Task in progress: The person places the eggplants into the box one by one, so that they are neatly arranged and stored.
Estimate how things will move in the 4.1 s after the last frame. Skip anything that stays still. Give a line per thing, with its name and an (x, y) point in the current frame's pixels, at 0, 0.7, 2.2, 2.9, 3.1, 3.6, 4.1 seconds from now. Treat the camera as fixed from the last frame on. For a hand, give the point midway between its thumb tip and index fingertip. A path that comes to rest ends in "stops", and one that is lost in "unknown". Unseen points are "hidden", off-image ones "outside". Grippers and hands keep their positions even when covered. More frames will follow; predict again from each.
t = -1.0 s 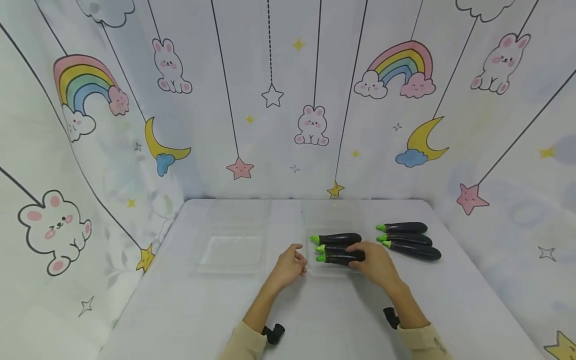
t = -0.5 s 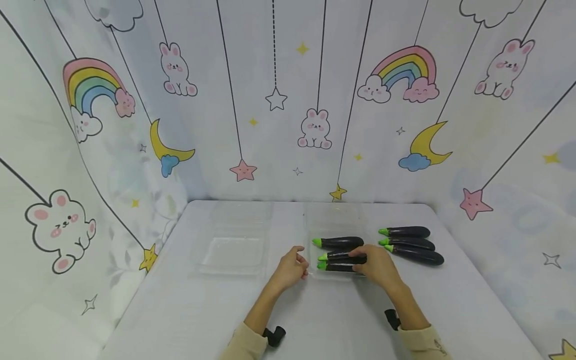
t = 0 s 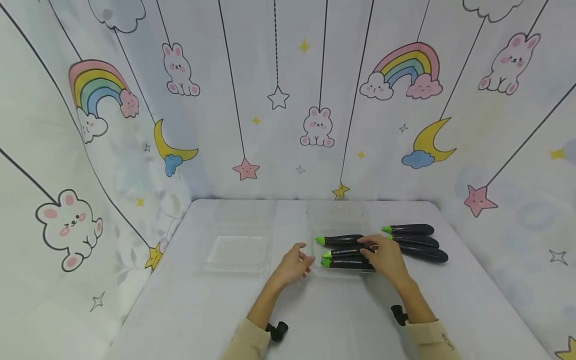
left hand: (311, 252) (308, 232) (311, 224) stops
right hand: (364, 247) (380, 224) (376, 226) stops

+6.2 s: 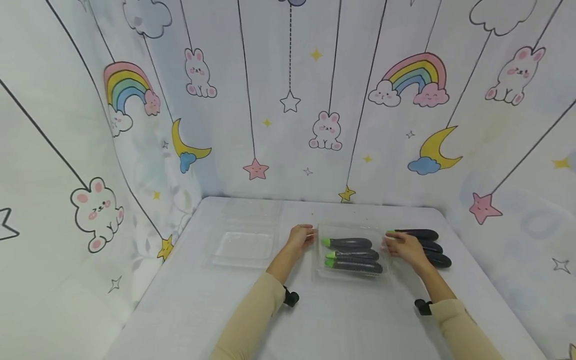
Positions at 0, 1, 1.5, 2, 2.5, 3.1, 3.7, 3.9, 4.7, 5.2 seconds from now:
dark purple eggplant with green stem: (433, 258) (433, 258) (433, 258) (433, 258) (433, 258) (433, 258) (433, 258) (433, 258) (411, 255) (410, 255)
left hand: (315, 229) (317, 258) (319, 265) (321, 270) (321, 269) (321, 269) (313, 264) (307, 263) (270, 249) (241, 241)
right hand: (389, 237) (396, 261) (396, 272) (394, 278) (393, 280) (395, 279) (410, 261) (414, 259) (419, 260) (422, 260)

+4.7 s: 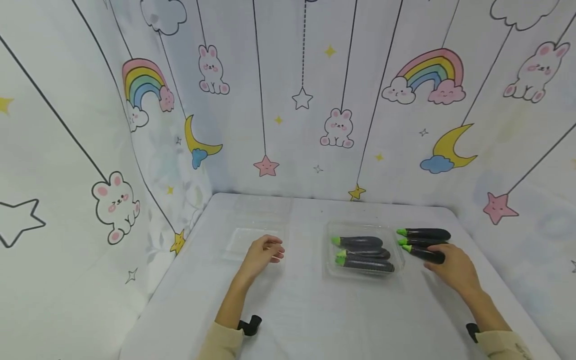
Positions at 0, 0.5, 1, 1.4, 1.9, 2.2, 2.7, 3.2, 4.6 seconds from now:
dark purple eggplant with green stem: (428, 254) (426, 254) (424, 253) (423, 253) (423, 252) (424, 245) (416, 236) (407, 230) (356, 216)
left hand: (281, 245) (253, 237) (220, 230) stops
right hand: (431, 259) (434, 260) (437, 259) (438, 258) (439, 258) (438, 252) (429, 242) (421, 237) (369, 221)

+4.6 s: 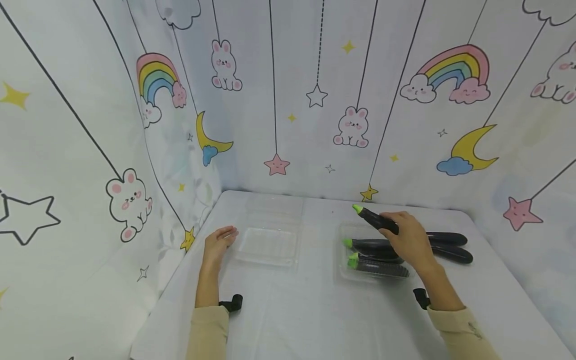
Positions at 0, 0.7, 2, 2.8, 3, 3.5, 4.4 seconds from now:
dark purple eggplant with green stem: (378, 221) (343, 221) (314, 219) (296, 218) (293, 217) (284, 220) (269, 221)
right hand: (384, 224) (348, 223) (320, 221) (303, 221) (299, 221) (291, 222) (276, 222)

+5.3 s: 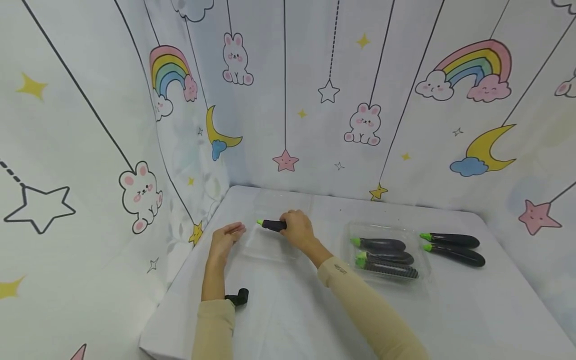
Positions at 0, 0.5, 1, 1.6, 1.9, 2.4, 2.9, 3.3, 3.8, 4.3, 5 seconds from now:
right hand: (282, 228) (283, 227) (284, 227) (284, 226) (280, 226) (279, 224) (292, 223) (309, 226) (349, 231) (400, 228) (456, 246)

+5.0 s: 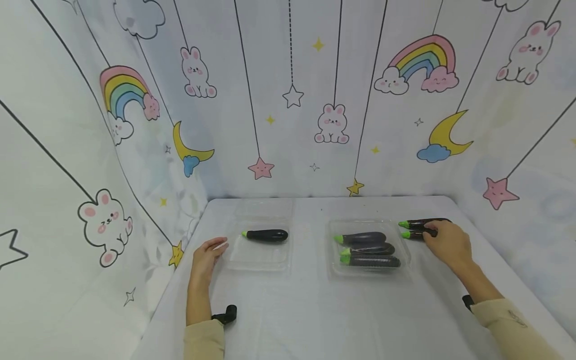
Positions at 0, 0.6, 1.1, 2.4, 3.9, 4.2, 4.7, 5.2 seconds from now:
dark purple eggplant with green stem: (421, 236) (428, 235) (428, 237) (415, 210) (333, 205) (322, 205) (304, 209) (290, 217)
right hand: (429, 231) (443, 240) (446, 239) (430, 217) (345, 210) (334, 211) (316, 216) (301, 224)

